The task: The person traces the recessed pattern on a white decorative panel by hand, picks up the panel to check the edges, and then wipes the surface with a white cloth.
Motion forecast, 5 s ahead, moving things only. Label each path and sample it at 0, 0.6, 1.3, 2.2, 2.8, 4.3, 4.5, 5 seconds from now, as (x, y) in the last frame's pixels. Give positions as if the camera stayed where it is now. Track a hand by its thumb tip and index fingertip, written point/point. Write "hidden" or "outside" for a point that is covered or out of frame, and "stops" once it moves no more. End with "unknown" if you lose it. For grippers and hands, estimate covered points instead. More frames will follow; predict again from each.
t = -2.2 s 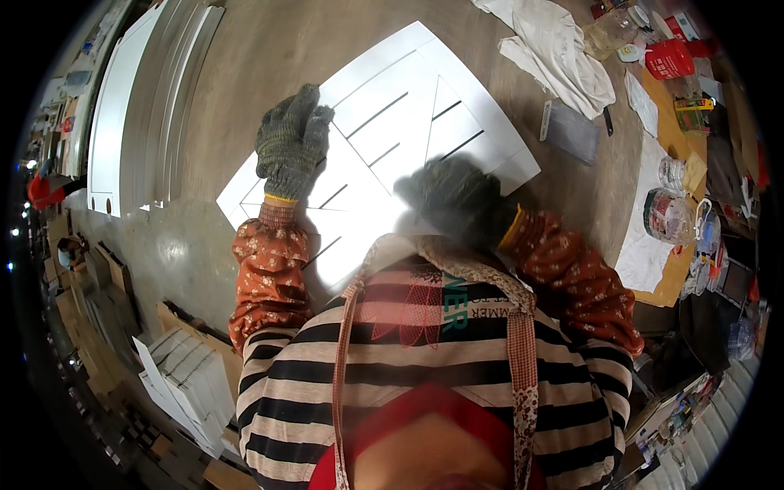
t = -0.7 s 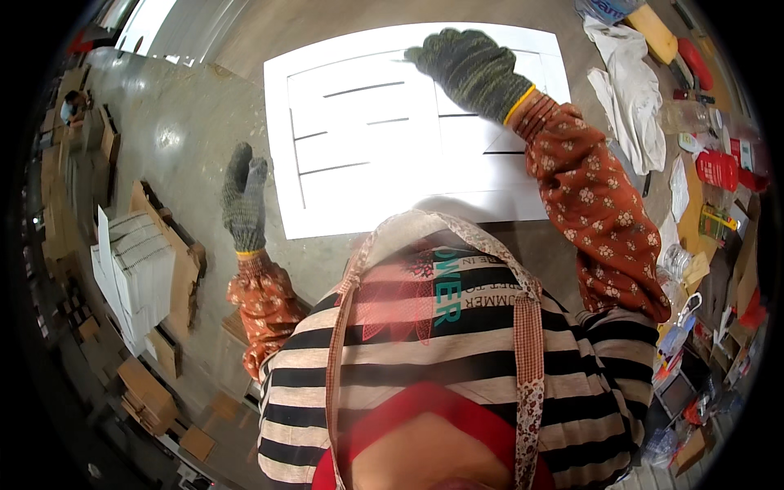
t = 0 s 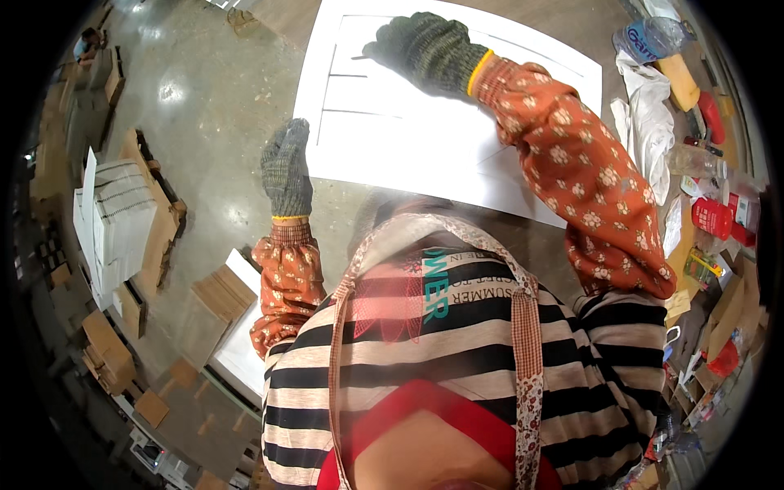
white decorative panel with grooves: (443, 104) (454, 101) (460, 102) (453, 104) (458, 108) stops
left hand: (299, 146)/(302, 121) (296, 140)/(297, 122) (416, 184)/(406, 146) (417, 193)/(417, 162) (438, 181)/(437, 160) (420, 183)/(430, 153) (416, 181)/(428, 153) (426, 185)/(434, 155)
right hand: (395, 58)/(388, 53) (483, 137)/(473, 126) (500, 160)/(482, 131) (458, 191)/(467, 178) (455, 176)/(465, 164) (452, 170)/(467, 144) (448, 168)/(466, 140) (454, 172)/(471, 145)

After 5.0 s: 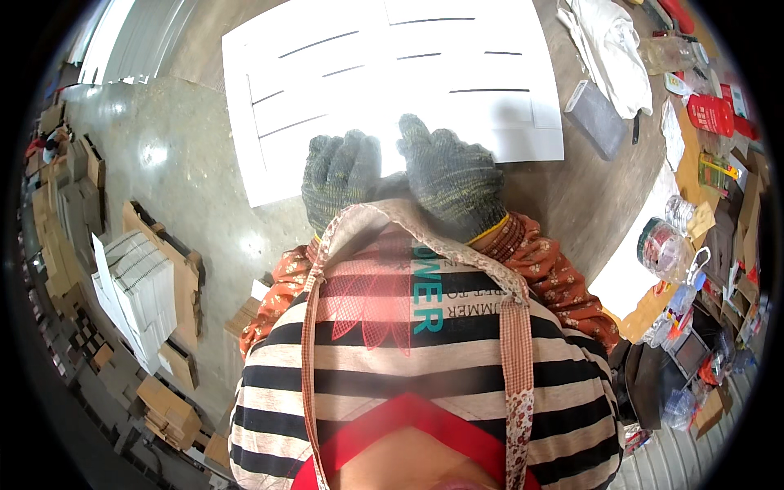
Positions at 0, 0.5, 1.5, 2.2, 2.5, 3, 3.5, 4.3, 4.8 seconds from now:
white decorative panel with grooves: (386, 82) (377, 84) (378, 86) (379, 85) (379, 85) (378, 84) (377, 80) (372, 92) (370, 94)
left hand: (378, 172)/(370, 140) (368, 172)/(362, 143) (376, 175)/(366, 143) (369, 173)/(358, 142) (383, 172)/(368, 146) (380, 171)/(358, 142) (372, 175)/(356, 142) (367, 200)/(354, 177) (368, 212)/(355, 205)
right hand: (399, 149)/(408, 115) (397, 157)/(409, 129) (394, 167)/(405, 132) (398, 202)/(399, 161) (400, 164)/(410, 134) (405, 159)/(407, 120) (406, 152)/(400, 114) (405, 155)/(386, 121) (413, 140)/(392, 110)

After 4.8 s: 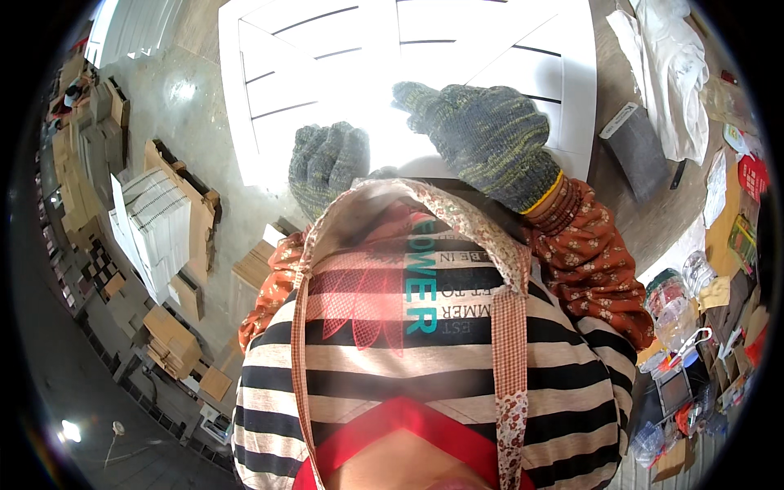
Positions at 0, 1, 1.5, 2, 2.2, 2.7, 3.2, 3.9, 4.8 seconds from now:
white decorative panel with grooves: (392, 71) (395, 74) (396, 72) (398, 69) (394, 66) (371, 61) (357, 52) (357, 52) (385, 40)
small metal scraper blade: (399, 107) (393, 132) (397, 142) (406, 131) (407, 107) (437, 99) (477, 90) (449, 93) (583, 190)
grey sanding sponge block: (635, 149) (635, 149) (635, 149) (635, 149) (635, 149) (635, 149) (635, 149) (635, 149) (632, 122)
left hand: (372, 193)/(363, 180) (379, 196)/(371, 192) (379, 194)/(372, 183) (379, 186)/(371, 162) (373, 170)/(363, 145) (271, 79)/(245, 77) (374, 138)/(369, 100) (343, 113)/(310, 83) (319, 77)/(253, 84)
right hand: (428, 132)/(409, 97) (429, 158)/(411, 126) (429, 150)/(425, 127) (435, 154)/(419, 122) (425, 139)/(402, 100) (393, 180)/(391, 129) (455, 116)/(467, 67) (437, 124)/(440, 65) (614, 141)/(654, 103)

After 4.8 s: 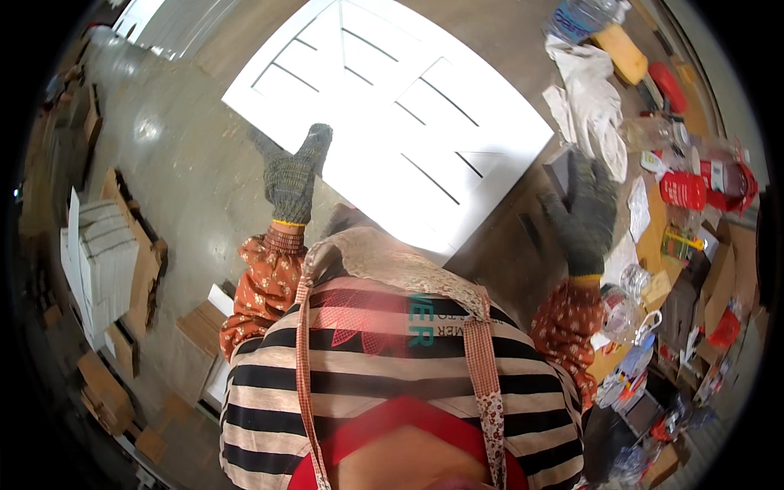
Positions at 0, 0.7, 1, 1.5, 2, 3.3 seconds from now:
white decorative panel with grooves: (385, 110) (388, 109) (383, 111) (372, 103) (367, 107) (386, 104)
grey sanding sponge block: (565, 174) (504, 156) (396, 126) (368, 118) (365, 80) (363, 101)
left hand: (320, 132)/(257, 126) (312, 127)/(267, 120) (317, 123)/(277, 123) (320, 130)/(274, 129) stops
right hand: (552, 190)/(581, 156) (498, 191)/(509, 137) (392, 169)/(387, 127) (373, 142)/(368, 120) (360, 115)/(347, 88) (356, 126)/(350, 103)

